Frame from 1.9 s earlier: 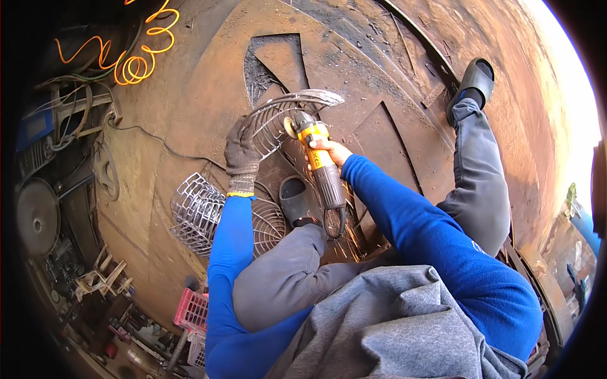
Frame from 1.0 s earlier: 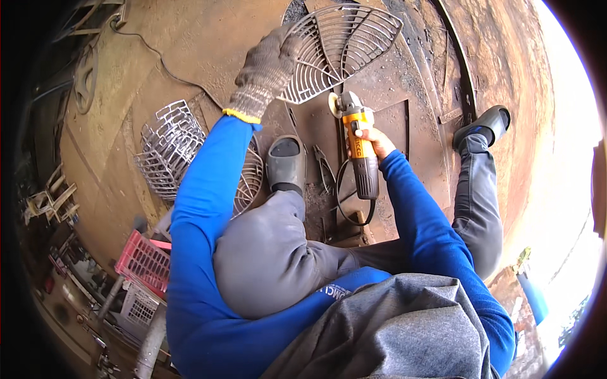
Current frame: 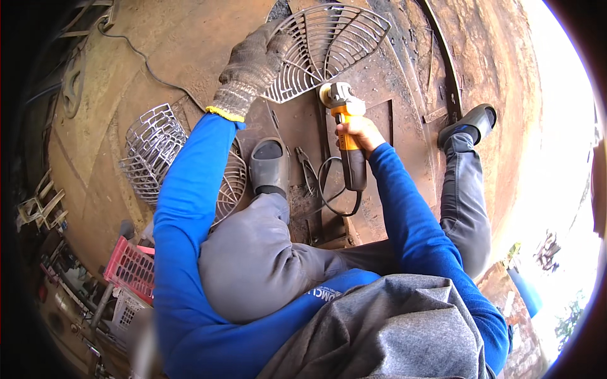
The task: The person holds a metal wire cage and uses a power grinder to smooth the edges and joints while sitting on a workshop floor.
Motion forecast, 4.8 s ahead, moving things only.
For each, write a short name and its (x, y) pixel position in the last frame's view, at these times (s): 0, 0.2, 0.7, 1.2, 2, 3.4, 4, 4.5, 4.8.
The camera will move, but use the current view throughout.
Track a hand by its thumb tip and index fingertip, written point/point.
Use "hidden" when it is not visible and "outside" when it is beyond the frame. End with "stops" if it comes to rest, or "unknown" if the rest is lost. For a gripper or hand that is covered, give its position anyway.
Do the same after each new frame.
curved metal wire cage: (320, 49) (314, 48) (310, 47) (313, 46) (313, 45) (313, 43) (309, 47) (300, 53) (298, 57)
yellow and black angle grinder: (347, 133) (349, 125) (351, 111) (350, 111) (354, 109) (355, 113) (348, 115) (341, 106) (337, 95)
left hand: (288, 36)/(279, 23) (280, 35)/(272, 25) (272, 32)/(268, 32) (275, 30)/(272, 31) (274, 28)/(271, 30) (277, 26)/(273, 31) (274, 33)/(268, 33) (261, 55)/(254, 43) (259, 63)/(253, 50)
right hand: (339, 128)/(337, 120) (336, 127)/(341, 119) (338, 116)/(354, 106) (337, 117)/(353, 107) (341, 116)/(358, 107) (340, 119)/(358, 110) (335, 122)/(348, 112) (325, 113)/(336, 103) (323, 101)/(337, 92)

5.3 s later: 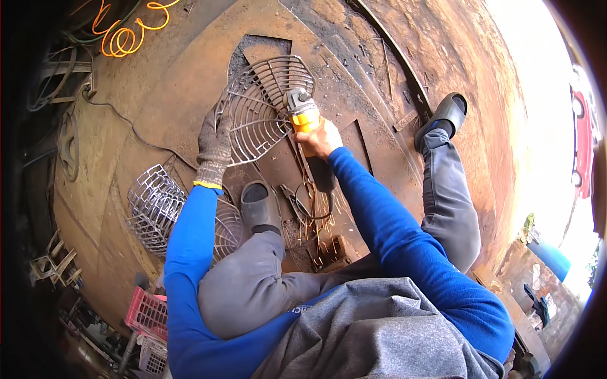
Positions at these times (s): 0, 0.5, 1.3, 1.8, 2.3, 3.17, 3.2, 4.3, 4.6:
yellow and black angle grinder: (307, 128) (303, 145) (304, 131) (296, 151) (303, 136) (298, 139) (298, 139) (301, 131) (297, 138)
left hand: (227, 120)/(221, 106) (228, 121)/(220, 109) (227, 120)/(219, 108) (228, 121)/(220, 109) (227, 127)/(218, 115) stops
right hand: (294, 137)/(306, 125) (291, 154)/(306, 143) (291, 141)/(303, 129) (284, 161)/(299, 151) (286, 143)/(293, 133) (283, 148)/(295, 140) (283, 147)/(294, 139) (286, 141)/(303, 130) (283, 148)/(299, 135)

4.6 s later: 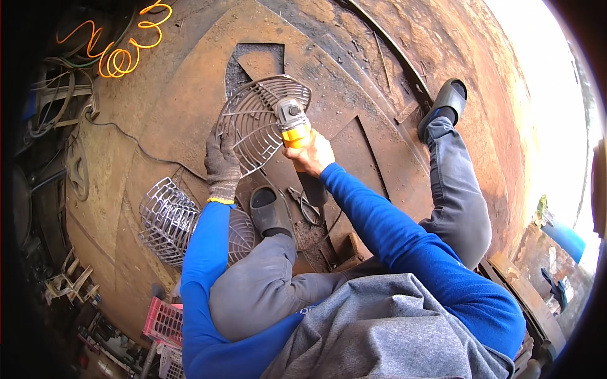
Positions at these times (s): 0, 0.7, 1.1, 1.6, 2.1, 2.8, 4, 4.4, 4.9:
curved metal wire cage: (259, 117) (259, 117) (260, 117) (261, 110) (267, 109) (271, 105) (267, 112) stops
yellow and black angle grinder: (299, 140) (303, 146) (303, 144) (306, 148) (314, 128) (319, 122) (327, 131) (320, 133) (318, 140)
left hand: (228, 137)/(217, 126) (228, 137)/(218, 127) (230, 134)/(218, 124) (229, 129)/(219, 118) (229, 111)/(229, 108) (235, 98)/(231, 100) (227, 118)/(229, 115) (229, 116)/(230, 118) (226, 120)/(225, 117)
right hand: (286, 151)/(301, 137) (289, 155)/(299, 143) (289, 154)/(302, 141) (294, 159)/(309, 147) (305, 139)/(321, 125) (315, 135)/(325, 118) (322, 147)/(332, 131) (315, 149)/(325, 134) (312, 155)/(320, 143)

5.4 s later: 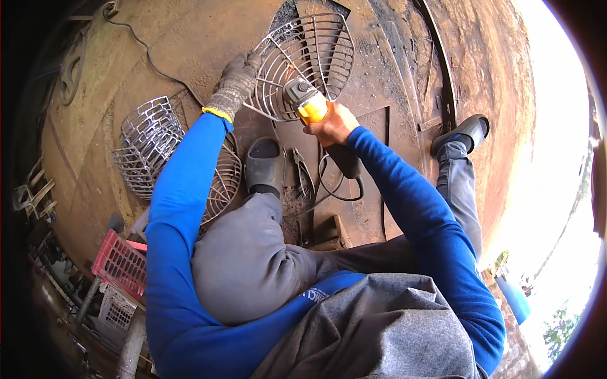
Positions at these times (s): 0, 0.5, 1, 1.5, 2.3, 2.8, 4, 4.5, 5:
curved metal wire cage: (303, 65) (299, 66) (298, 66) (306, 64) (315, 65) (317, 63) (320, 63) stops
yellow and black angle grinder: (317, 115) (342, 109) (349, 100) (330, 118) (318, 122) (310, 120) (313, 120) stops
left hand: (258, 55)/(253, 57) (253, 57)/(252, 61) (251, 57)/(253, 65) (260, 54)/(253, 55) (267, 51)/(266, 44) (274, 49)/(270, 39) (278, 47)/(271, 39) (280, 47)/(276, 40) (282, 49)/(278, 39)
right hand: (307, 129)/(321, 116) (327, 124)/(336, 115) (337, 110)/(343, 103) (320, 133)/(326, 121) (310, 139)/(321, 122) (306, 138)/(313, 117) stops

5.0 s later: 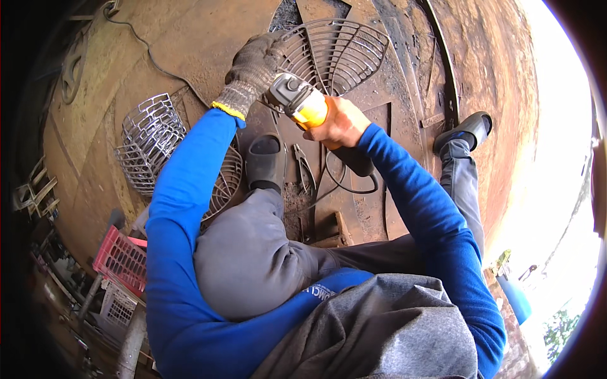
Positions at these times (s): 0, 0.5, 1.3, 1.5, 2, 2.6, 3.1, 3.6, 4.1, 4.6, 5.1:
yellow and black angle grinder: (315, 114) (317, 116) (322, 118) (317, 122) (312, 118) (309, 117) (316, 122) (310, 117) (313, 120) (311, 138) (318, 140)
left hand: (283, 45)/(279, 35) (279, 46)/(279, 37) (295, 46)/(290, 42) (292, 45)/(286, 42) (302, 44)/(288, 41) (299, 44)/(287, 42) (300, 44)/(290, 42) (303, 44)/(293, 41) (297, 43)/(286, 43) (290, 43)/(278, 46) (291, 42)/(273, 48)
right hand: (307, 135)/(312, 114) (313, 138)/(320, 118) (320, 142)/(324, 118) (317, 143)/(319, 117) (311, 141)/(315, 115) (307, 139)/(313, 120) (308, 145)/(303, 129) (309, 142)/(315, 123) (311, 143)/(313, 119) (306, 155)/(301, 140) (310, 155)/(307, 136)

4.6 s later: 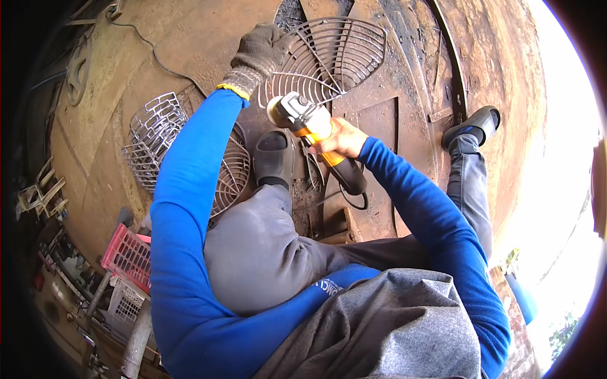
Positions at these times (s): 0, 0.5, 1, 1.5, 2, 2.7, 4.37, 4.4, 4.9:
curved metal wire cage: (322, 61) (319, 58) (327, 58) (323, 59) (323, 58) (319, 60) (322, 63) (322, 63) (342, 62)
yellow and black angle grinder: (318, 134) (325, 136) (319, 117) (329, 121) (319, 114) (357, 116) (352, 118) (351, 117) (346, 115)
left hand: (294, 39)/(281, 43) (294, 38)/(277, 44) (299, 37)/(283, 40) (295, 39)/(276, 43) (292, 39)/(276, 44) (290, 41)/(269, 48) (290, 41)/(272, 45) (290, 41)/(272, 45) (313, 45)/(292, 45)
right hand: (312, 151)/(307, 136) (317, 151)/(314, 131) (315, 137)/(320, 114) (323, 142)/(327, 121) (316, 137)/(321, 117) (350, 134)/(362, 118) (345, 132)/(357, 119) (344, 132)/(356, 118) (342, 130)/(350, 112)

